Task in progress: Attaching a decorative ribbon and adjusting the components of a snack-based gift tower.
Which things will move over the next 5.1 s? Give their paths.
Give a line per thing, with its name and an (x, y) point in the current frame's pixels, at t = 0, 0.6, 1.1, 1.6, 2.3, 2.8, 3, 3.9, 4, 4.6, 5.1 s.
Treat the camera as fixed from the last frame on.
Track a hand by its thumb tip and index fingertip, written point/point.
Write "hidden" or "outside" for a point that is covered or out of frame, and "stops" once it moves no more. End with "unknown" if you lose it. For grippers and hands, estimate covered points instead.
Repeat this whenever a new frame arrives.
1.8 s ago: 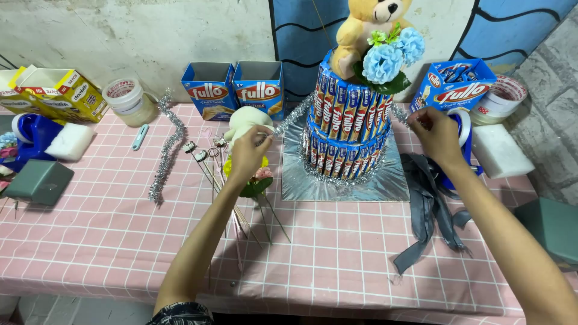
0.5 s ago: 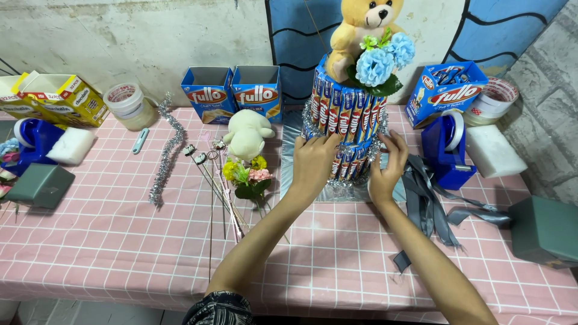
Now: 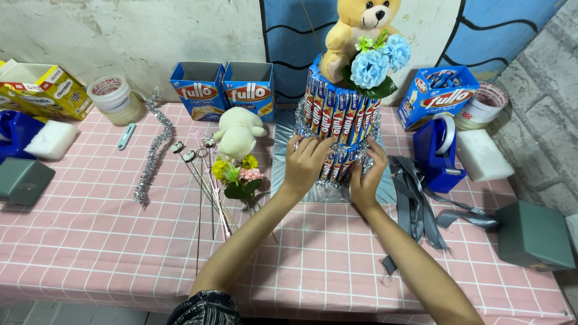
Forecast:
silver tinsel garland: (365, 150) (361, 145) (351, 146) (351, 146) (349, 145) (349, 145) (350, 145) (347, 147) stops
piece of clear adhesive tape: hidden hidden hidden hidden hidden hidden (455, 158) (470, 185) (451, 176) (365, 149) (360, 147)
left hand: (333, 146)/(334, 142) (334, 139)/(340, 144) (342, 143)/(340, 147) (346, 151)/(345, 151) (338, 160)/(348, 148) (339, 157)/(346, 144) (339, 157)/(346, 146) (340, 159)/(344, 148) (340, 158)/(345, 147) (332, 160)/(348, 147) (332, 160)/(346, 148)
right hand: (360, 159)/(366, 150) (357, 162)/(355, 144) (355, 165)/(351, 152) (350, 165)/(352, 165) (398, 149)/(394, 144) (456, 164)/(455, 164) (453, 158)/(451, 165) (460, 183)/(458, 185) (442, 176)/(442, 177) (357, 149)/(375, 142) (355, 145)/(371, 142)

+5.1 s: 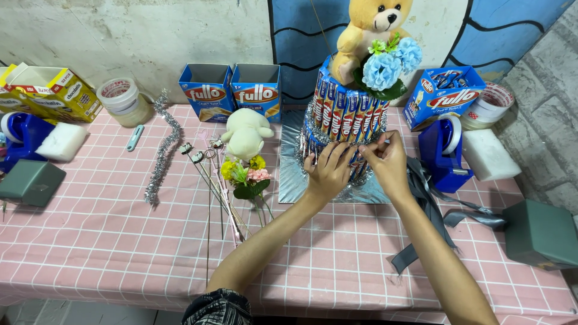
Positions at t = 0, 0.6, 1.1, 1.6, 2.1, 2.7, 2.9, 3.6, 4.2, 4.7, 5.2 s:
left hand: (341, 160)/(355, 148) (342, 158)/(356, 147) (344, 159)/(359, 146) (345, 155)/(359, 144) (344, 155)/(358, 141) (343, 159)/(359, 141) (345, 159)/(362, 145) (356, 159)/(360, 152) (346, 149)/(358, 139) (348, 151)/(361, 141) (344, 149)/(356, 135)
right hand: (363, 146)/(380, 142) (358, 144)/(373, 140) (364, 145)/(375, 143) (364, 144)/(376, 148) (362, 146)/(371, 159) (359, 160)/(367, 160) stops

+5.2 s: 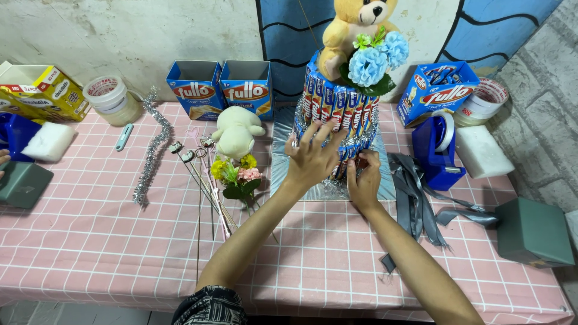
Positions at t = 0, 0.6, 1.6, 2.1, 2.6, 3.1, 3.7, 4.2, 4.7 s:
silver tinsel garland: (348, 143) (330, 145) stops
long gray satin ribbon: (404, 209) (404, 209) (404, 209) (402, 223) (402, 198) (392, 204) (392, 148) (432, 138) (439, 197)
left hand: (334, 148)/(345, 134) (311, 129)/(300, 105) (312, 165)/(287, 147) (308, 164)/(282, 146) (302, 164)/(285, 142) (309, 166)/(303, 150) (361, 156)/(373, 158) (348, 187)/(370, 176) (343, 169)/(335, 177)
right hand: (350, 160)/(361, 156) (357, 156)/(369, 138) (370, 157)/(383, 138) (406, 170)/(405, 164) (419, 146)/(418, 148) (389, 153)/(376, 156) (432, 129)/(431, 95) (552, 107)/(542, 118) (504, 135)/(498, 117)

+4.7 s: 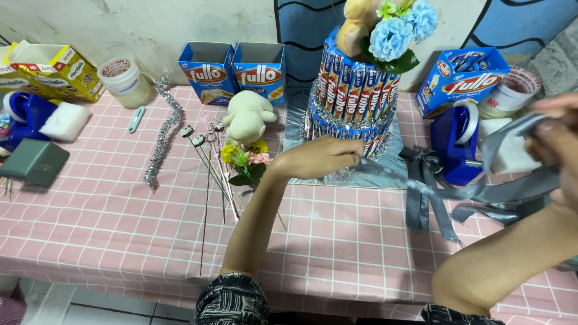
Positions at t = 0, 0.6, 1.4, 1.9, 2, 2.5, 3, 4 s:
long gray satin ribbon: (465, 190) (382, 188) (416, 143) (391, 174) (395, 169) (402, 165) stops
left hand: (358, 157)/(349, 166) (377, 175)/(373, 172) (356, 149)/(360, 143) (383, 160)/(395, 136) (382, 170)/(395, 136) (386, 166)/(396, 142) (390, 176)/(404, 134) (388, 161)/(400, 128)
right hand: (540, 125)/(534, 106) (375, 197)/(380, 184) (435, 154)/(428, 140) (400, 152)/(370, 147) (413, 150)/(375, 139) (424, 145)/(394, 134) (426, 148)/(392, 132) (418, 150)/(383, 138)

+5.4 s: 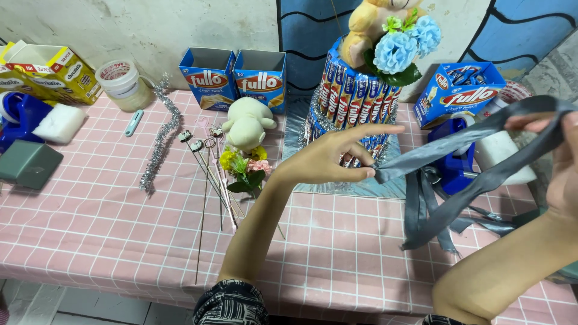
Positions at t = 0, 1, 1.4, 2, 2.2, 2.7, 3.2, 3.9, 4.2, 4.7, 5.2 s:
long gray satin ribbon: (470, 137) (389, 155) (386, 169) (470, 123) (464, 131) (369, 186) (371, 180) (360, 170) (370, 165) (408, 186) (408, 185)
left hand: (372, 177)/(399, 130) (380, 144)/(384, 97) (376, 130)/(378, 87) (370, 169)/(387, 130) (363, 180)/(382, 155) (368, 159)/(378, 133) (372, 141)/(372, 110) (374, 123)/(370, 99) (380, 142)/(368, 88) (379, 177)/(396, 116) (371, 176)/(377, 125)
right hand: (571, 116)/(528, 132) (399, 141)/(382, 135) (380, 156)/(368, 158) (506, 101)/(491, 85) (563, 91)/(542, 78) (419, 150)/(425, 118) (361, 157)/(355, 150) (346, 165)/(364, 179) (369, 188)/(359, 189) (424, 202)/(414, 210) (420, 210)/(403, 204)

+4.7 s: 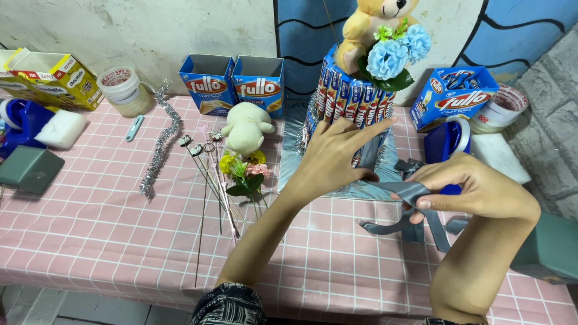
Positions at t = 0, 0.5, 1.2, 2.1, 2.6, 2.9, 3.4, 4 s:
long gray satin ribbon: (402, 190) (403, 188) (417, 168) (383, 155) (386, 152) (387, 155) (383, 154) (372, 172)
left hand: (375, 181)/(390, 122) (367, 180)/(372, 130) (374, 183)/(375, 130) (369, 203)/(388, 154) (365, 204)/(390, 157) (369, 204)/(389, 143) (365, 206)/(390, 156) (366, 205)/(385, 148)
right hand: (418, 206)/(408, 214) (414, 213)/(398, 207) (439, 169)/(428, 179) (411, 121)/(408, 127) (424, 116)/(423, 130) (427, 117)/(421, 129) (413, 117)/(405, 127) (389, 177)/(369, 134)

